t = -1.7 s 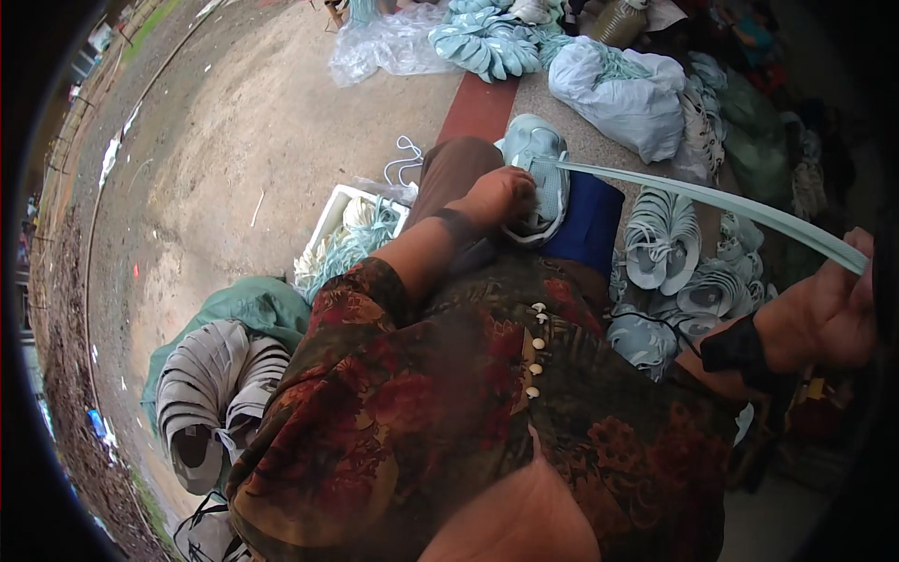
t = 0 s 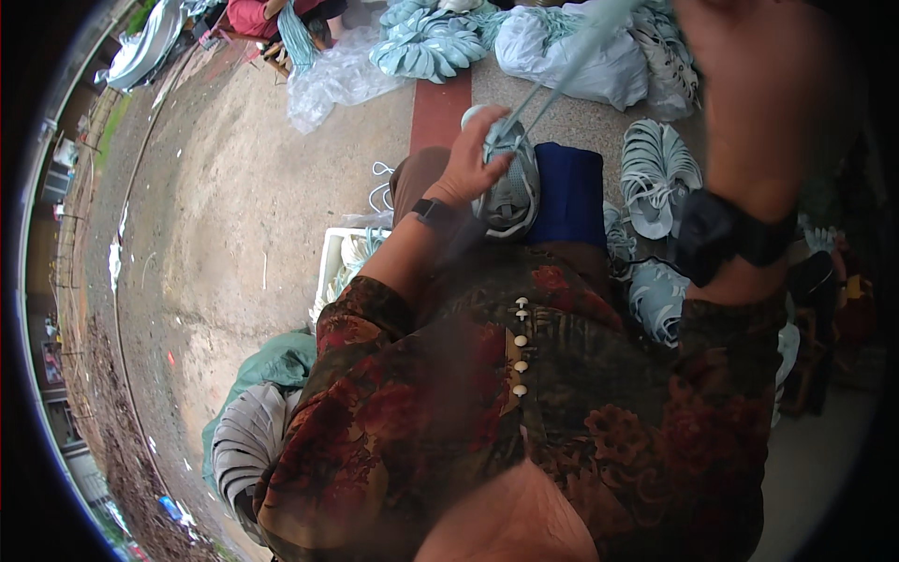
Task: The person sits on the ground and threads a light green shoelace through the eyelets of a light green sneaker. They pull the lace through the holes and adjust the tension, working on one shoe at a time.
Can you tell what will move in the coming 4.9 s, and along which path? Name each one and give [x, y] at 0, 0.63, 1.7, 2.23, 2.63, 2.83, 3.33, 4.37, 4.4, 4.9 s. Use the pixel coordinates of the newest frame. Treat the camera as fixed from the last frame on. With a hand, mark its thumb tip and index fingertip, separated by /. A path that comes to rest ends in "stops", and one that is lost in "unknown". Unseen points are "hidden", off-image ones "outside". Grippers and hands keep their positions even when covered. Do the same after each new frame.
light green shoelace: hidden [492, 186] [484, 183] [487, 190] [493, 205] [492, 203] [490, 206] [460, 171] [462, 174] [492, 165]
left hand: [506, 139]/[501, 126] [531, 202]/[523, 203] [535, 192]/[520, 201] [562, 205]/[521, 222] [558, 238]/[515, 241] [553, 241]/[520, 242] [552, 246]/[527, 245] [287, 198]/[306, 221] [285, 214]/[304, 234] [365, 227]/[354, 227]

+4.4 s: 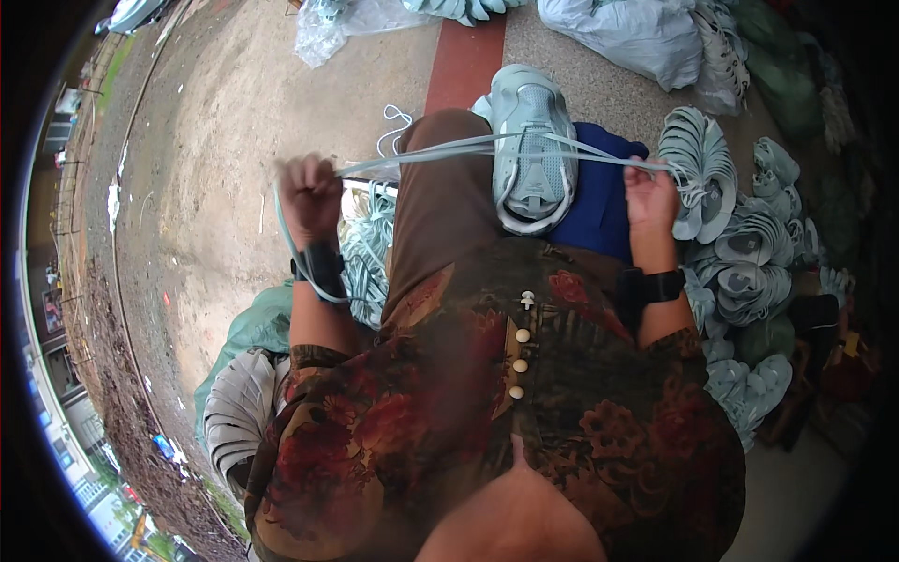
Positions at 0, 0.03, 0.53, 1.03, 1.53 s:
light green shoelace: [489, 145] [491, 146] [526, 137] [545, 131] [536, 130]
left hand: [278, 161]/[299, 189] [277, 175]/[297, 200] [371, 186]/[358, 184] [530, 138]/[527, 124] [507, 132]/[506, 132]
right hand: [658, 162]/[648, 161] [668, 172]/[660, 169] [650, 200]/[655, 193] [570, 141]/[562, 131] [575, 141]/[561, 130]

